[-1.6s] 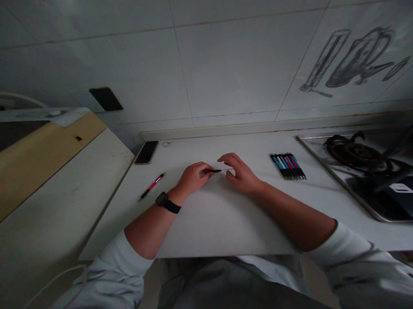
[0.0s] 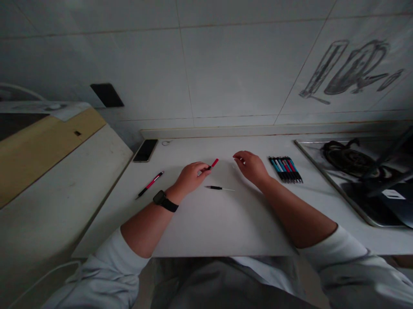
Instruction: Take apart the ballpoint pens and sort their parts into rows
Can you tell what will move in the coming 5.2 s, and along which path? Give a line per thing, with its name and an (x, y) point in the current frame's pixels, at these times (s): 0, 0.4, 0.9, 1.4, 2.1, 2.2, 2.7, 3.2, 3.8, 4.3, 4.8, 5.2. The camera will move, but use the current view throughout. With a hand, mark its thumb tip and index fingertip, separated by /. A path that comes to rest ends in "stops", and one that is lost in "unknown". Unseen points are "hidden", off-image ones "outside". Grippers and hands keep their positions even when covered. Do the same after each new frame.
black pen grip with refill: (217, 188) (217, 188) (217, 188) (217, 188) (217, 188) (217, 188) (214, 171) (211, 166) (211, 165) (214, 170) stops
pink ballpoint pen: (214, 164) (215, 165) (217, 168) (218, 170) (224, 162) (231, 157) (237, 157) (234, 161) (233, 162) (225, 170) stops
left hand: (211, 171)/(211, 170) (211, 172)/(212, 172) (212, 175)/(213, 173) (213, 176)/(214, 174) (216, 180)/(213, 172) (216, 186)/(213, 179) (211, 174)/(210, 173) (207, 169)/(206, 168) (207, 169)/(206, 168) (211, 172)/(210, 171) (211, 172)/(210, 174) (212, 173)/(211, 167)
right hand: (236, 159)/(233, 159) (235, 167)/(232, 169) (227, 164)/(225, 164) (226, 164)/(226, 164) (227, 161)/(229, 159) (233, 154)/(235, 155) (231, 158)/(231, 157) (229, 162)/(228, 162) (229, 163)/(227, 163) (223, 172)/(220, 171) stops

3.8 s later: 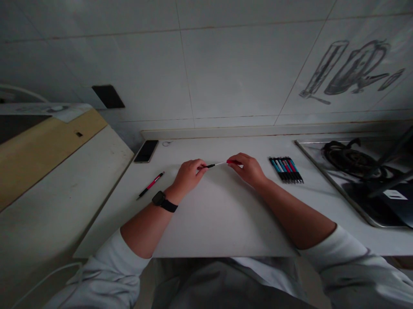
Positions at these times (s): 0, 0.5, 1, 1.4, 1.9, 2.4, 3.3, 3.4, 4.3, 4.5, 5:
black pen grip with refill: (211, 166) (215, 171) (216, 172) (215, 170) (215, 170) (215, 171) (215, 171) (215, 171) (221, 166) (257, 154) (274, 172)
pink ballpoint pen: (234, 162) (225, 171) (224, 172) (224, 170) (224, 170) (223, 170) (224, 171) (224, 171) (229, 160) (263, 145) (271, 164)
left hand: (207, 169)/(206, 168) (211, 173)/(210, 172) (211, 173)/(210, 175) (212, 174)/(211, 167) (211, 171)/(210, 173) (212, 174)/(211, 168) (210, 170)/(211, 172) (211, 173)/(211, 169) (213, 177)/(217, 173) stops
right hand: (229, 163)/(227, 163) (224, 172)/(220, 172) (223, 173)/(220, 173) (222, 172)/(221, 172) (223, 172)/(221, 171) (223, 172)/(221, 172) (223, 172)/(221, 172) (223, 172)/(221, 172) (237, 153)/(233, 153) (270, 132)/(264, 129) (267, 156)/(266, 154)

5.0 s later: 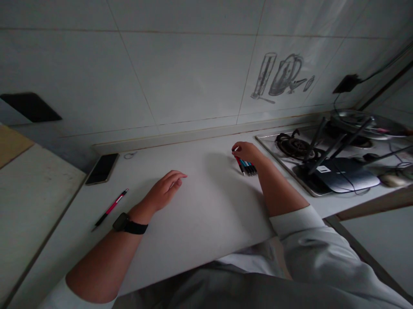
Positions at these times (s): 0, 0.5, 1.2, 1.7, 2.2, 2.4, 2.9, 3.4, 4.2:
pink ballpoint pen: (111, 208) (111, 208) (111, 208) (111, 208) (120, 197) (122, 197) (182, 185) (185, 177) (187, 176)
black pen grip: (101, 221) (101, 221) (101, 221) (101, 221) hidden hidden hidden (175, 178) (180, 177)
left hand: (181, 182)/(187, 179) (181, 181)/(188, 178) (184, 184)/(186, 185) (165, 179)/(165, 176) (130, 195)/(122, 194) (126, 196)/(120, 196) (185, 185)/(185, 184) (182, 182)/(181, 179) (174, 178)/(178, 182)
right hand: (234, 153)/(233, 151) (235, 158)/(234, 156) (227, 139)/(225, 142) (204, 181)/(203, 181) (204, 181)/(202, 180) (203, 181)/(202, 180) (194, 185)/(194, 186) (199, 177)/(200, 180) (198, 176)/(200, 180)

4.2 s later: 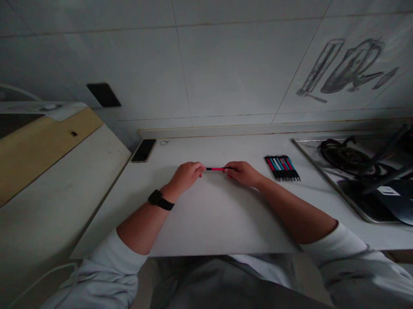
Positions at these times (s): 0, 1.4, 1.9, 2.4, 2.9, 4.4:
pink ballpoint pen: (217, 169) (218, 167) (217, 168) (216, 170) (216, 171) (236, 163)
black pen grip: (209, 169) (209, 167) (207, 169) (205, 170) (203, 172) (199, 171)
left hand: (201, 169)/(204, 173) (206, 170)/(204, 170) (206, 172)/(204, 170) (208, 173)/(207, 171) (209, 174)/(209, 174) (204, 172)/(205, 174)
right hand: (225, 171)/(225, 175) (226, 170)/(224, 171) (226, 170)/(224, 172) (225, 171)/(224, 174) (224, 172)/(222, 174) (239, 162)/(238, 162)

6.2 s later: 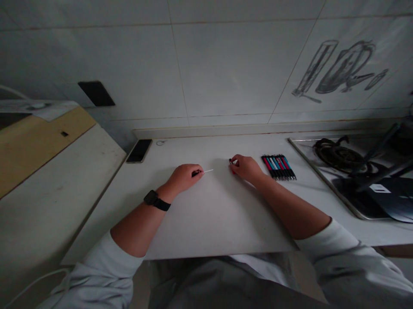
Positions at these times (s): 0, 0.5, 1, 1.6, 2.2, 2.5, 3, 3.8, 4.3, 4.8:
pink ballpoint pen: (235, 163) (224, 172) (231, 165) (231, 169) stops
black pen grip: (196, 173) (199, 173) (196, 169) (196, 171) (197, 172) (194, 169) (193, 167) (194, 168) (202, 157) (201, 158)
thin white ink refill: (208, 171) (211, 172) (214, 166) (231, 140) (222, 164) (222, 170) stops
small pen spring: hidden hidden hidden hidden hidden (203, 164) (201, 164) (211, 167) stops
left hand: (202, 173)/(203, 175) (207, 175)/(208, 173) (204, 171)/(202, 169) (203, 172)/(203, 173) (203, 173)/(203, 173) (201, 169)/(201, 170) (200, 167)/(198, 168) (201, 170)/(201, 161) (198, 164)/(197, 158) (195, 161)/(195, 167)
right hand: (231, 165)/(231, 163) (218, 173)/(216, 173) (224, 165)/(223, 167) (231, 139)/(231, 143) (220, 153)/(223, 155) (205, 162)/(207, 163) (204, 163)/(203, 165) (205, 161)/(206, 164) (208, 156)/(208, 160) (204, 153)/(210, 162)

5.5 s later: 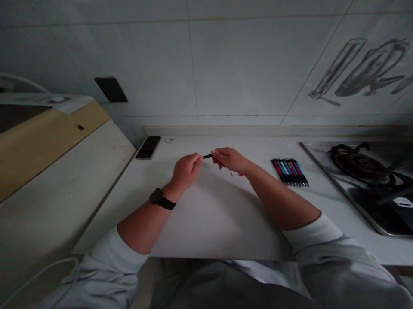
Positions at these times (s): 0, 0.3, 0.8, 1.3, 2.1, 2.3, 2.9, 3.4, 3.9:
black pen grip: (208, 156) (207, 156) (207, 157) (208, 157) (213, 170) (212, 170) (209, 168) (207, 166) (207, 165)
left hand: (202, 159)/(202, 165) (201, 158)/(200, 167) (202, 159)/(200, 167) (202, 158)/(200, 168) (198, 169)/(195, 171) (200, 168)/(197, 170) (201, 167)/(199, 168) (198, 166)/(196, 169) (210, 173)/(201, 181)
right hand: (211, 151)/(214, 163) (211, 153)/(213, 161) (211, 153)/(212, 160) (213, 158)/(212, 157) (217, 167)/(211, 167) (216, 165)/(209, 165) (210, 174)/(206, 164) (209, 171)/(204, 160) (233, 151)/(229, 148)

